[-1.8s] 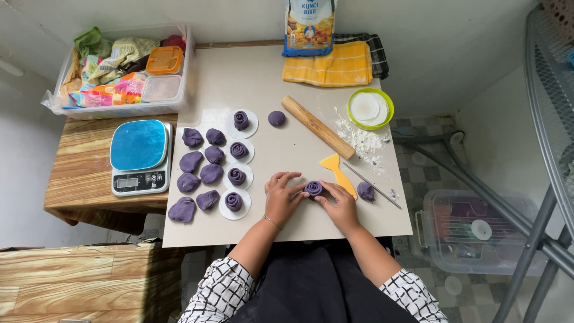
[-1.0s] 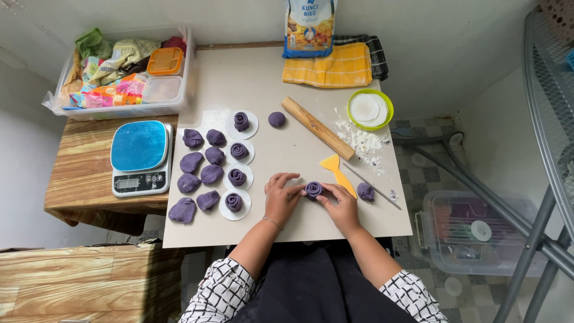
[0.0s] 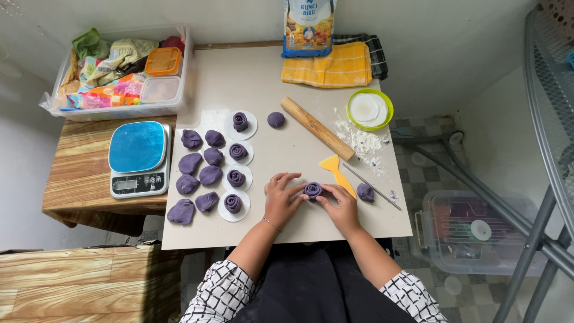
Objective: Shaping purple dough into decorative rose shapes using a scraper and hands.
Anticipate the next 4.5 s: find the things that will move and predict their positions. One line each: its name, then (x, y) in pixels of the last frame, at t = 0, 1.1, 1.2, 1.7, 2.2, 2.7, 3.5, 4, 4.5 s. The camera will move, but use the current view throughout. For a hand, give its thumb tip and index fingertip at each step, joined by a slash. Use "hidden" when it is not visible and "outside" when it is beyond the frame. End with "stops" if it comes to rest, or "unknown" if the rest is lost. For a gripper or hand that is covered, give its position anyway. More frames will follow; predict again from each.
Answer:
right hand: (317, 197)/(321, 186) (316, 197)/(321, 185) (317, 197)/(321, 185) (315, 198)/(321, 185) (318, 196)/(321, 185) (328, 188)/(323, 184) (312, 201)/(317, 180) stops

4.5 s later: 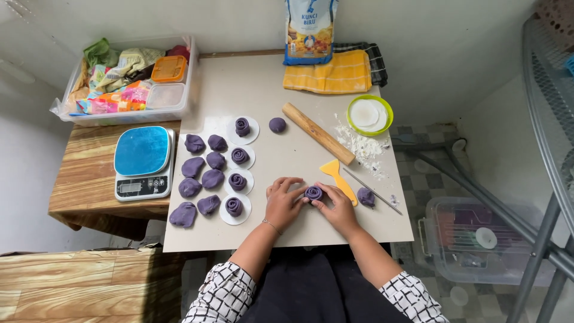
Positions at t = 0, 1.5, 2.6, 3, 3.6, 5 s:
left hand: (307, 199)/(308, 188) (309, 199)/(307, 187) (308, 200)/(306, 189) (300, 189)/(303, 181) (349, 150)/(347, 139) (337, 147)/(339, 136)
right hand: (312, 202)/(316, 184) (313, 200)/(318, 182) (317, 199)/(321, 187) (320, 198)/(324, 184) (371, 117)/(383, 109) (377, 108)/(378, 118)

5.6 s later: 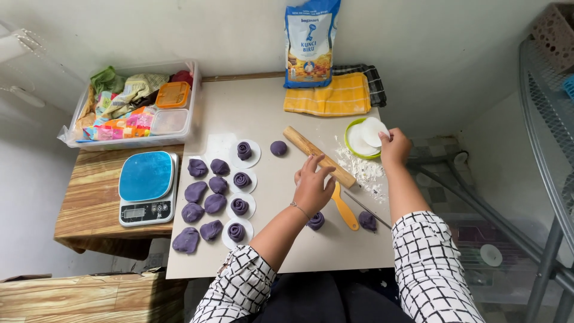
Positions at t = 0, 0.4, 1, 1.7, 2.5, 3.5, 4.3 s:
round white paper liner: (374, 132) (374, 134) (314, 183) (278, 222) (275, 228) stops
yellow plastic scraper: (342, 206) (342, 206) (342, 206) (342, 206) (342, 206) (338, 204) (342, 231)
left hand: (333, 180)/(334, 172) (333, 183)/(333, 173) (315, 182)/(311, 167) (288, 234)/(291, 228) (286, 240)/(292, 231) (316, 230)/(312, 206) (316, 226)/(313, 206)
right hand: (380, 133)/(387, 134) (379, 135)/(387, 129) (324, 179)/(325, 173) (342, 217)/(344, 211) (304, 221)/(311, 206) (342, 223)/(347, 219) (352, 234)/(353, 229)

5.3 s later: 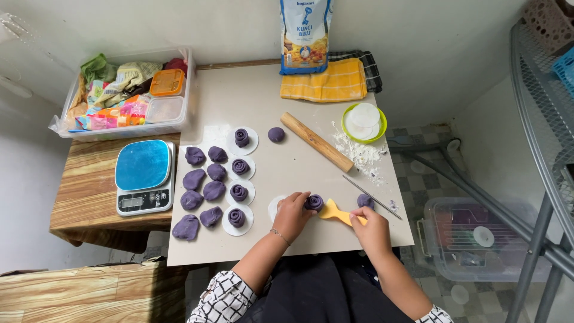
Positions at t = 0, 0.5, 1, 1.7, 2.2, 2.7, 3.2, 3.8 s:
purple dough rose: (314, 203) (313, 202) (298, 203) (281, 209) stops
yellow plastic scraper: (341, 214) (333, 215) (319, 214) (301, 217) (301, 219) (302, 219) (305, 216) (303, 213)
left hand: (314, 212)/(308, 193) (314, 211)/(308, 195) (299, 212)/(293, 194) (284, 218)/(275, 202) (284, 218)/(275, 202) (286, 227)/(274, 201) stops
right hand: (353, 216)/(352, 214) (342, 216)/(340, 213) (330, 213)/(327, 210) (311, 215)/(308, 213) (310, 216)/(306, 214) (311, 216)/(308, 214) (314, 214)/(311, 211) (311, 209)/(308, 207)

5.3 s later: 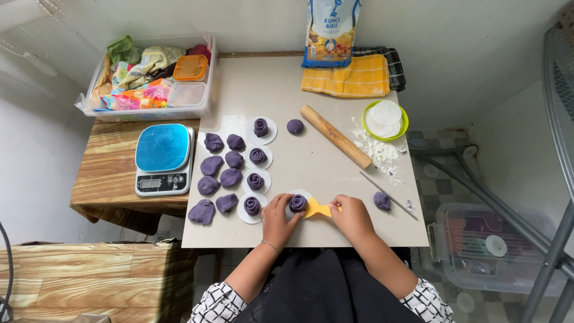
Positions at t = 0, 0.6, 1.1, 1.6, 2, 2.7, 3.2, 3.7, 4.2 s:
purple dough rose: (298, 204) (297, 203) (298, 203) (297, 204) (298, 203) (298, 204) (299, 203) (297, 200) (294, 186)
round white paper liner: (300, 205) (300, 205) (300, 205) (300, 205) (300, 205) (300, 205) (299, 205) (297, 202) (294, 188)
yellow plastic scraper: (324, 210) (330, 210) (336, 191) (336, 196) stops
left hand: (304, 214)/(294, 196) (300, 214)/(293, 194) (296, 230)/(293, 222) (296, 233)/(295, 221) (293, 234)/(295, 222) (293, 234)/(295, 222) (302, 236)/(300, 217) (310, 235)/(304, 211) (315, 220)/(303, 197)
right hand: (333, 208)/(332, 208) (338, 209)/(338, 208) (340, 207)/(344, 194) (295, 213)/(298, 189) (299, 211)/(300, 192) (297, 213)/(306, 187) (307, 204)/(334, 179) stops

